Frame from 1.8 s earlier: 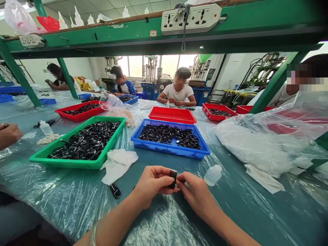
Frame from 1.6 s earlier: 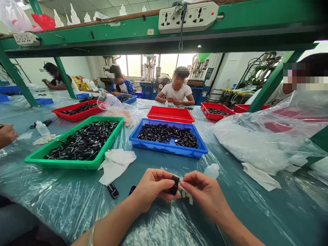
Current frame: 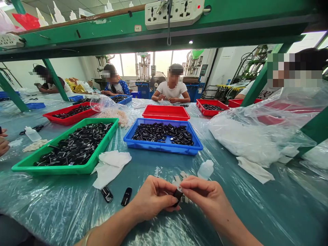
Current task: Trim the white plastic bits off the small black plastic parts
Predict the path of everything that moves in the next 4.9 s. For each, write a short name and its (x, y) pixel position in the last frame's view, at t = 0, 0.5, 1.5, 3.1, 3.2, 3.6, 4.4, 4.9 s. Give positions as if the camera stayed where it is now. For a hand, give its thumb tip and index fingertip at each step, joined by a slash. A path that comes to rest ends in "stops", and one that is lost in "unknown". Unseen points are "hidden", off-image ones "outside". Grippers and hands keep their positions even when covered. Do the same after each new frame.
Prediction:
small black plastic part: (178, 196) (175, 195) (172, 190) hidden hidden hidden hidden hidden
small black plastic part: (127, 197) (127, 197) (127, 197) hidden (129, 198) (141, 195) (173, 194) (175, 197)
left hand: (182, 197)/(182, 197) (179, 196)/(180, 196) (175, 189)/(178, 189) unknown
right hand: (180, 188)/(179, 190) (179, 189)/(176, 188) (178, 192)/(174, 182) (175, 192)/(169, 185) (175, 191)/(169, 186) (175, 191)/(168, 187) (192, 188)/(194, 194) (200, 174)/(216, 153)

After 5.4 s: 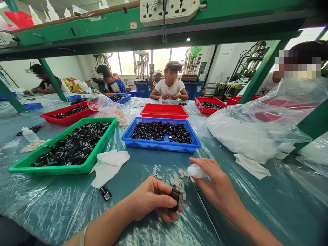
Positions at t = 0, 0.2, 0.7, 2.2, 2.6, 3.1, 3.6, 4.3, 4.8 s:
small black plastic part: (175, 200) (175, 201) (176, 205) (176, 208) (178, 211) (177, 210) (178, 210) (179, 211) (178, 208)
small translucent squeeze bottle: (196, 172) (189, 182) (185, 190) (186, 194) (184, 194) (186, 195) (187, 196) (185, 195) (188, 196)
left hand: (177, 201)/(181, 206) (177, 202)/(182, 210) (178, 207)/(181, 214) (177, 209)/(180, 217) (179, 214)/(181, 221) (178, 213)/(182, 218) (178, 213)/(183, 217) (179, 223)/(183, 223) (178, 219)/(181, 222)
right hand: (196, 172)/(190, 160) (199, 177)/(183, 166) (193, 182)/(180, 174) (193, 189)/(181, 181) (194, 191)/(180, 181) (192, 189)/(180, 181) (193, 191)/(180, 182) (191, 188)/(179, 180) (192, 188)/(181, 181)

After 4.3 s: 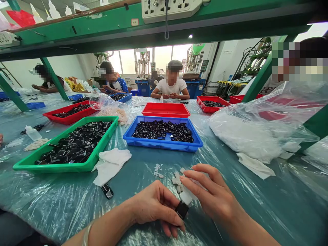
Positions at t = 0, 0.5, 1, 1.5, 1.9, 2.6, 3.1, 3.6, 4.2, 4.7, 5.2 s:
small black plastic part: (182, 210) (181, 207) (181, 207) (179, 202) (161, 169) (152, 159) (157, 163) (163, 170) (171, 187) (173, 192) (173, 192)
small translucent squeeze bottle: (188, 194) (191, 195) (190, 194) (191, 188) (202, 166) stops
left hand: (182, 222)/(186, 222) (181, 218)/(184, 221) (181, 217)/(184, 220) (182, 212)/(182, 215) (168, 174)/(167, 173) (158, 163)/(158, 160) (162, 166)/(161, 164) (165, 173)/(168, 165) (176, 192)/(177, 186) (178, 197)/(180, 190) (177, 199)/(179, 198)
right hand: (194, 188)/(182, 179) (195, 187)/(183, 180) (195, 189)/(183, 180) (201, 180)/(183, 175) (193, 169)/(197, 159) (195, 167)/(204, 155) (179, 182)/(172, 177) (165, 176)/(159, 179) (180, 186)/(168, 179) (184, 186)/(181, 186) (184, 192)/(173, 190)

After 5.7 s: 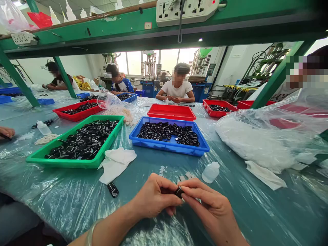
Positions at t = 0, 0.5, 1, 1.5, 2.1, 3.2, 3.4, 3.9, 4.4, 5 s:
small black plastic part: (179, 193) (161, 165) (165, 175) (168, 175) (179, 193) (179, 191) (178, 191) (178, 191) (178, 191) (179, 189)
left hand: (183, 200)/(183, 200) (167, 168)/(164, 169) (169, 178)/(167, 180) (171, 173)/(170, 178) (183, 200)/(184, 199) (183, 197)/(184, 199) (183, 197)/(183, 199) (182, 198)/(183, 200) (183, 196)/(183, 198) (183, 195)/(184, 197)
right hand: (186, 194)/(176, 190) (184, 187)/(177, 177) (183, 187)/(172, 187) (175, 190)/(171, 195) (185, 186)/(182, 190) (184, 189)/(179, 187) stops

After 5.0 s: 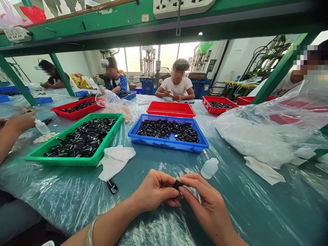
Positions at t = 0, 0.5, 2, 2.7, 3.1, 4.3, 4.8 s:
small black plastic part: (177, 185) (178, 188) (114, 137) hidden hidden hidden hidden
small black plastic part: (112, 187) (112, 187) (112, 187) (112, 187) (114, 189) (176, 171) (172, 171)
left hand: (182, 191)/(183, 193) (175, 177)/(183, 190) (110, 135)/(116, 137) (108, 134)/(107, 132) (117, 176)/(112, 176) (182, 178)/(179, 170) (181, 172)/(177, 167)
right hand: (183, 187)/(178, 184) (185, 185)/(177, 176) (177, 191)/(177, 176) (175, 193)/(175, 179) (175, 193)/(174, 179) (176, 191)/(173, 177) (178, 187)/(175, 175)

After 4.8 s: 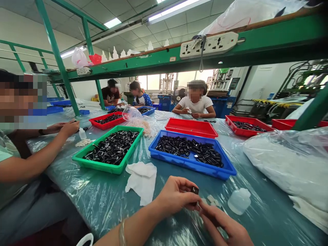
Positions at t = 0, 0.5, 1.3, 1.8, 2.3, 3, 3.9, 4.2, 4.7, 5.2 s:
small black plastic part: (194, 193) (198, 200) (211, 223) (214, 228) (214, 230) stops
small translucent squeeze bottle: (239, 202) (239, 202) (241, 202) (232, 213) (231, 215) (231, 219) stops
left hand: (204, 195)/(199, 190) (189, 178)/(201, 197) (219, 232)/(219, 224) (222, 239)/(221, 238) (222, 242)/(222, 243) (220, 240)/(221, 242) (221, 240)/(222, 243) (220, 241)/(222, 244) (222, 244)/outside (222, 243)/(222, 244)
right hand: (200, 214)/(195, 200) (239, 196)/(256, 176) (235, 202)/(229, 185) (245, 211)/(221, 190) (244, 213)/(218, 196) (242, 214)/(220, 201) (242, 216)/(222, 202) (245, 216)/(221, 203) (241, 213)/(219, 201) (245, 215)/(220, 202)

